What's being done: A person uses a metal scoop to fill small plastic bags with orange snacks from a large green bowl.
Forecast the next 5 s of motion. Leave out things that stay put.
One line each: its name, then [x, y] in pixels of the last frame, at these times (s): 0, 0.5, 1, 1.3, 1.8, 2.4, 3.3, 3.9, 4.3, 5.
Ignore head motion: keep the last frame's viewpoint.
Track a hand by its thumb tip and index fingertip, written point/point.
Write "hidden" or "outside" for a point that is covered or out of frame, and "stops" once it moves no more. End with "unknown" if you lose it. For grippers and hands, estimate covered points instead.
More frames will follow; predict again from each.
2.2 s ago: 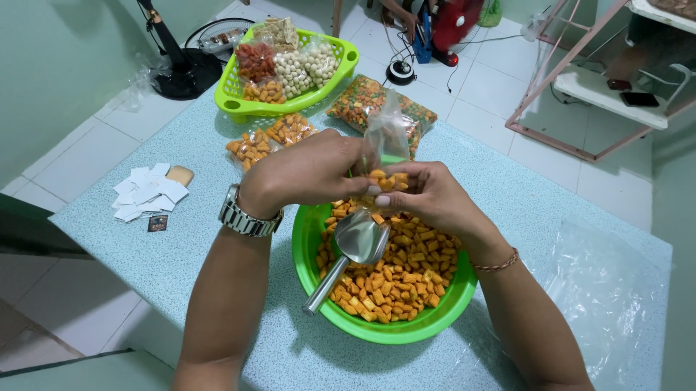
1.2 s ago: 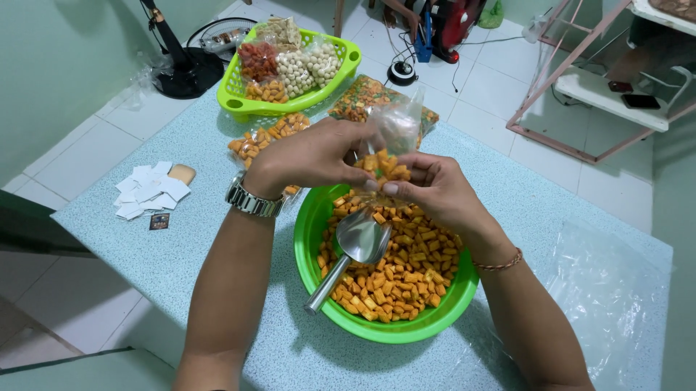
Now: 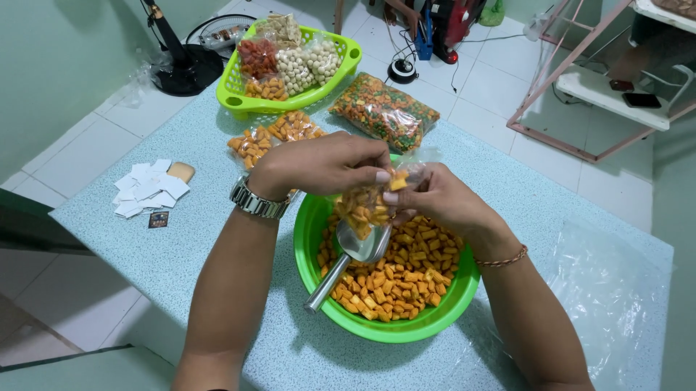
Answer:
small clear bag of orange snacks: [370, 200] [359, 195] [357, 191] [352, 189] [350, 182] [348, 181] [343, 184] [337, 191] [337, 188] [377, 165]
left hand: [382, 173]/[384, 181] [381, 180]/[380, 184] [367, 175]/[359, 196] [362, 175]/[374, 181] [365, 179]/[378, 180] [366, 177]/[369, 180] [369, 181]/[379, 181] [358, 189]/[372, 185] [359, 178]/[376, 179] [399, 132]/[393, 126]
right hand: [382, 197]/[378, 192] [380, 190]/[371, 194] [405, 170]/[412, 172] [407, 166]/[411, 163] [399, 172]/[397, 166] [382, 202]/[378, 191] [374, 211]/[366, 204] [389, 220]/[378, 205] [402, 227]/[389, 209] [379, 199]/[368, 165]

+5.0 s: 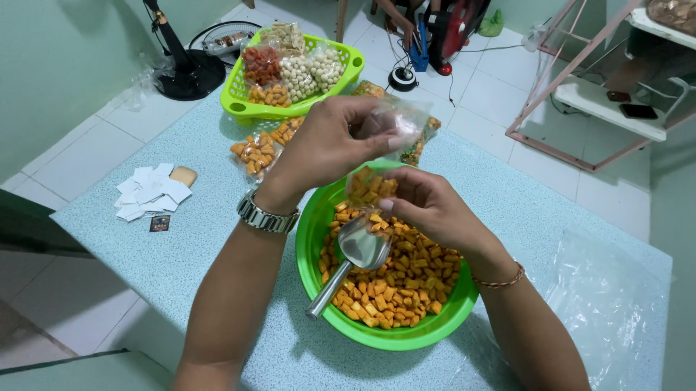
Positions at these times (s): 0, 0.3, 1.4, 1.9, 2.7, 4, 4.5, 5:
left hand: [401, 141]/[395, 135] [405, 154]/[394, 125] [369, 208]/[382, 171] [369, 219]/[387, 167] [383, 205]/[385, 179] [386, 165]/[392, 162] [377, 191]/[386, 151] [387, 169]/[393, 150]
right hand: [379, 207]/[370, 173] [379, 203]/[371, 167] [379, 196]/[379, 175] [374, 199]/[375, 182] [380, 190]/[376, 171] [393, 181]/[388, 156] [391, 185]/[390, 161] [408, 167]/[399, 147]

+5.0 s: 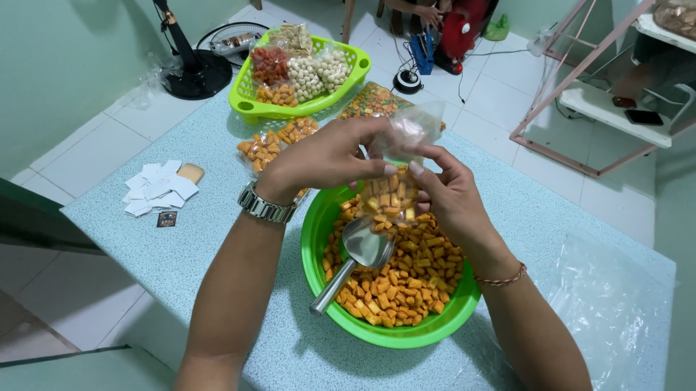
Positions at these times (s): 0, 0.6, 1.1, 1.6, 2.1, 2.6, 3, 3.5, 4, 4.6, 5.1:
small clear bag of orange snacks: [391, 182] [394, 184] [393, 171] [391, 169] [363, 145] [249, 120] [294, 139] [303, 133] stops
empty small clear plastic bag: hidden hidden hidden hidden hidden hidden hidden hidden hidden [462, 252] [454, 217]
left hand: [393, 169]/[399, 151] [371, 138]/[392, 151] [395, 173]/[412, 150] [393, 184]/[407, 151] [355, 157]/[373, 93] [257, 128]/[245, 109] [297, 158]/[304, 145] [399, 268]/[395, 270] outside [445, 219]/[456, 189] [434, 180]/[442, 150]
right hand: [413, 168]/[405, 149] [427, 169]/[410, 160] [392, 199]/[394, 161] [397, 192]/[394, 159] [402, 195]/[425, 128] [397, 191]/[397, 157] [399, 189]/[394, 167] [501, 155]/[503, 142] outside [482, 277]/[458, 191] [459, 220]/[450, 166]

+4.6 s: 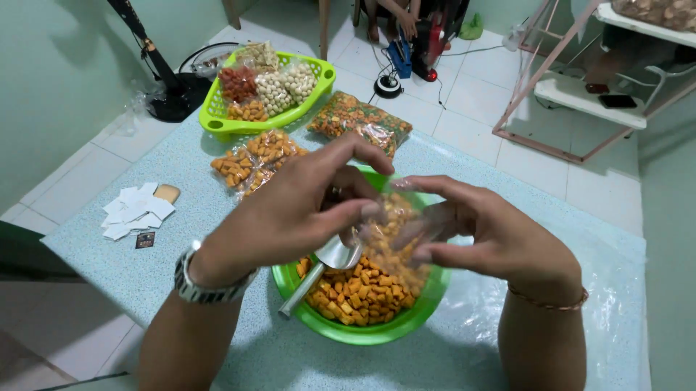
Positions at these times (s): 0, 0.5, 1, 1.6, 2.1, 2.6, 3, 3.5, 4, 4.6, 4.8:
empty small clear plastic bag: [400, 239] [400, 208] [395, 223] [359, 251] [319, 263] [329, 265] [330, 269] [331, 271] [336, 261] [333, 272] [335, 270]
left hand: [379, 210]/[387, 180] [376, 174]/[378, 146] [359, 170]/[352, 140] [339, 183]/[346, 167] [344, 202]/[360, 173] [344, 215]/[360, 190] [346, 221]/[362, 198] [343, 228]/[360, 208] [344, 215]/[357, 194] [342, 210]/[352, 200] [343, 208]/[344, 206]
right hand: [422, 261]/[397, 183] [409, 211]/[399, 161] [387, 197]/[383, 156] [349, 225]/[339, 172] [346, 237]/[349, 234] [350, 241]/[347, 227] [347, 242]/[339, 229] [343, 241]/[351, 241] [351, 232]/[342, 208] [352, 221]/[346, 215] [361, 210]/[355, 203]

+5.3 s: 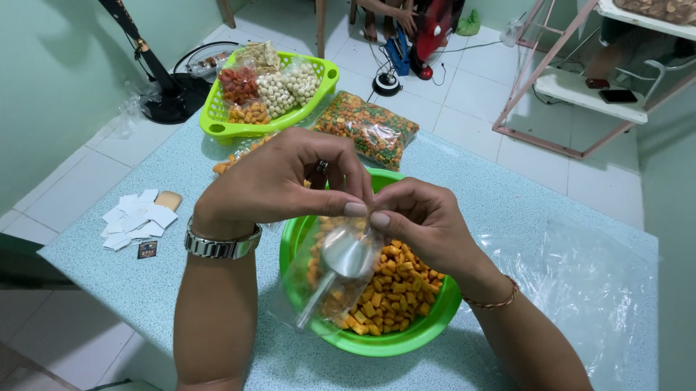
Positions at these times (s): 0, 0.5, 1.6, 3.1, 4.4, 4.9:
empty small clear plastic bag: [331, 272] [322, 272] [315, 280] [335, 314] [400, 196] [390, 214]
left hand: [365, 212]/[353, 202] [363, 220]/[348, 210] [355, 248]/[348, 239] [327, 287]/[339, 269] [370, 207]/[401, 181] [369, 226]/[398, 224]
right hand: [376, 219]/[371, 209] [378, 222]/[370, 211] [379, 222]/[371, 219] [386, 292]/[379, 288] [374, 234]/[368, 157] [392, 254]/[350, 178]

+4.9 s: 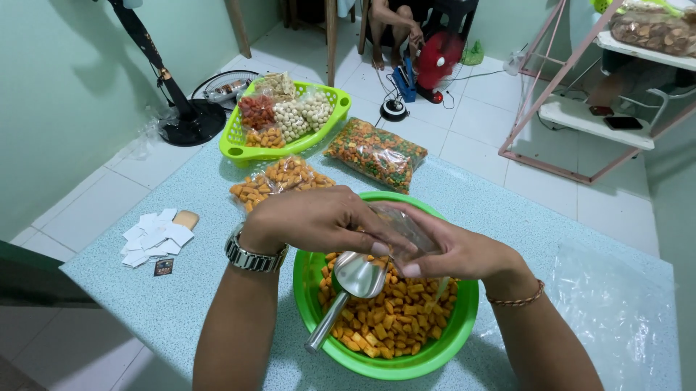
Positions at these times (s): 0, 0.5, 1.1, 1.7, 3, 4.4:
empty small clear plastic bag: [405, 236] [375, 234] [370, 198] [375, 206] [409, 255] hidden
left hand: [384, 247]/[412, 246] [331, 245]/[368, 261] [355, 247]/[395, 220] [347, 243]/[385, 229] [384, 259]/[406, 248] outside
right hand: [406, 275]/[365, 201] [439, 278]/[381, 217] [435, 192]/[423, 166] [442, 200]/[425, 186] [408, 294]/[372, 237] unknown

